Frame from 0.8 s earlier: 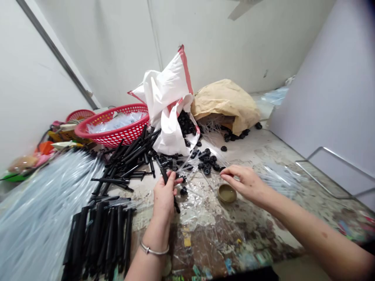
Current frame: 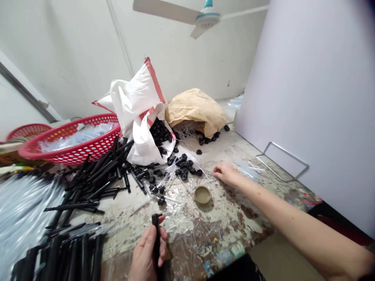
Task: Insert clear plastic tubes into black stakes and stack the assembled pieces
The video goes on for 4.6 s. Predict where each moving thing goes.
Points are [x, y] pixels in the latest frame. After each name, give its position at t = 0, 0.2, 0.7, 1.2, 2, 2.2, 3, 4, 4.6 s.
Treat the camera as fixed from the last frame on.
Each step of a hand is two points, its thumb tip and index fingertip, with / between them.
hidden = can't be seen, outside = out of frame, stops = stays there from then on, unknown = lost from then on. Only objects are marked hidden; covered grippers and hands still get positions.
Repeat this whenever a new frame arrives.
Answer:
black plastic stake: [156, 244] [157, 247] [157, 243] [158, 247] [160, 253] [161, 253] [160, 256] [156, 259] [156, 259]
clear plastic tube: hidden hidden hidden [247, 165] [225, 173] [209, 191] [185, 216] [170, 225] [169, 224]
right hand: [211, 174]/[214, 175] [212, 173]/[216, 174] [246, 163]/[244, 162] [247, 166]/[249, 166] [229, 175]/[224, 176] [212, 190]/[210, 193] [192, 214]/[190, 218] [173, 224]/[171, 231] [173, 226]/[173, 234]

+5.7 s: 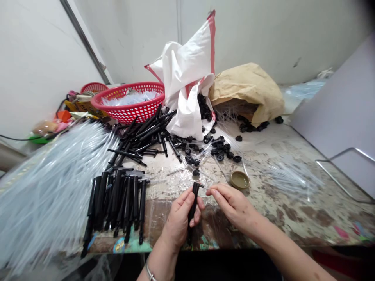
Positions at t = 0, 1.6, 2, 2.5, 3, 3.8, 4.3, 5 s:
black plastic stake: [193, 211] [188, 236] [84, 218] [106, 203] [128, 188] stops
black plastic stake: hidden hidden hidden hidden hidden [148, 155] [155, 153] [205, 208]
clear plastic tube: [207, 190] [209, 192] [119, 177] hidden hidden hidden hidden hidden
left hand: [194, 193]/[201, 189] [200, 199]/[205, 193] [101, 186]/[100, 176] unknown
right hand: [213, 191]/[208, 197] [210, 192]/[207, 200] [219, 216]/[208, 209] [259, 148]/[255, 154] [256, 143]/[259, 144] [153, 157]/[154, 154] [168, 152]/[169, 153] [292, 171]/[278, 171]

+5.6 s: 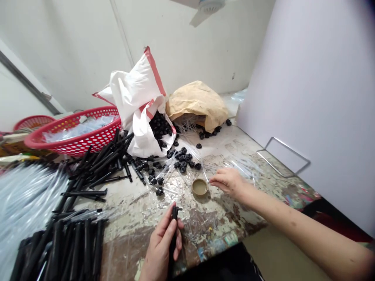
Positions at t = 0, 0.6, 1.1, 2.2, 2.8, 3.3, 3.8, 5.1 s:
black plastic stake: [173, 237] [171, 242] [164, 245] [163, 245] [166, 246] [149, 248] [24, 279] hidden
black plastic stake: [84, 194] [84, 194] [84, 194] [84, 194] [84, 194] [84, 194] [86, 202] [157, 228]
clear plastic tube: [209, 183] [200, 188] [174, 210] [175, 213] [179, 214] [164, 212] [58, 228] hidden
left hand: [176, 220]/[173, 204] [173, 222]/[178, 212] [163, 224]/[168, 216] [164, 225]/[168, 215] [170, 226]/[177, 217] [150, 229]/[157, 214] [24, 246]/[38, 238] [161, 217]/[161, 209]
right hand: [211, 182]/[211, 184] [203, 187]/[203, 192] [179, 210]/[177, 210] [178, 213]/[180, 221] [178, 214]/[182, 224] [171, 215]/[169, 207] [104, 204]/[101, 206] [235, 165]/[234, 166]

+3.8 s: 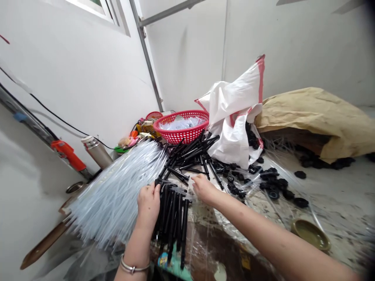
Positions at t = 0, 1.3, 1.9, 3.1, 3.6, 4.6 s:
black plastic stake: [178, 175] [245, 236] [246, 248] [247, 251] [246, 249] [240, 249]
clear plastic tube: hidden outside outside [273, 227] [266, 224] [259, 224]
left hand: [157, 186]/[159, 184] [260, 230]/[250, 219] [255, 232]/[251, 223] [255, 233]/[256, 229] [252, 233]/[255, 228] [244, 231]/[244, 219]
right hand: [194, 184]/[190, 184] outside outside [281, 230]/[279, 237] [274, 229]/[271, 234] [267, 228]/[257, 224]

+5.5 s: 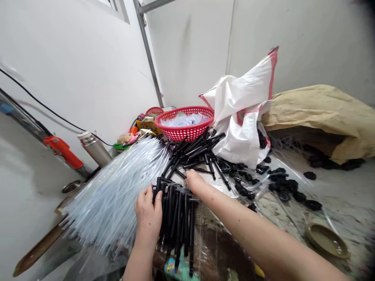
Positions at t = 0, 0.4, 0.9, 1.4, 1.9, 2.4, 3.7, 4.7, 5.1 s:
black plastic stake: [182, 175] [202, 180] [247, 242] [260, 246] [263, 259] [259, 263] [263, 278] outside [216, 246]
clear plastic tube: hidden hidden hidden outside outside [355, 216] [278, 244] [284, 259] [236, 219]
left hand: [158, 192]/[153, 184] [186, 202]/[184, 190] [247, 218]/[234, 202] [265, 232]/[250, 215] [262, 236]/[260, 234] [263, 237]/[257, 225] [261, 251]/[266, 253] [274, 267]/[280, 276] [223, 229]/[223, 223]
right hand: [181, 179]/[182, 175] [213, 191]/[213, 194] [299, 261]/[295, 265] outside outside [361, 218]/[354, 221] [292, 249]/[283, 254] [288, 263]/[282, 277] [258, 220]/[246, 218]

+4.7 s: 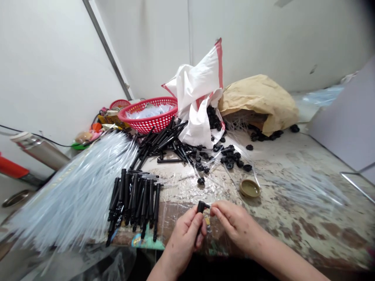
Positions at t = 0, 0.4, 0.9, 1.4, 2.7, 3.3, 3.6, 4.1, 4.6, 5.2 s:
black plastic stake: [196, 228] [164, 212] [127, 194] hidden hidden hidden hidden hidden hidden hidden
black plastic stake: [170, 161] [170, 161] [168, 167] [168, 168] [202, 211] [199, 212] [197, 213] [197, 212] [197, 212] [200, 214]
clear plastic tube: [213, 208] [183, 189] [144, 175] hidden hidden hidden hidden hidden hidden hidden
clear plastic tube: hidden hidden hidden hidden [253, 180] [231, 186] [212, 186] [211, 188] [209, 188] [213, 193]
left hand: [204, 214]/[210, 219] [171, 199]/[176, 196] [134, 177]/[132, 172] [159, 172]/[146, 158] [208, 196]/[201, 184] [202, 195]/[203, 189] [199, 196]/[202, 191] [200, 198]/[200, 189] [200, 199]/[201, 190] [206, 201]/[209, 193]
right hand: [214, 209]/[212, 220] [198, 186]/[193, 187] [169, 168]/[169, 165] [172, 178]/[175, 177] [257, 179]/[255, 182] [238, 186]/[235, 190] [216, 187]/[215, 192] [216, 189]/[214, 192] [214, 189]/[213, 193] [212, 194]/[215, 204]

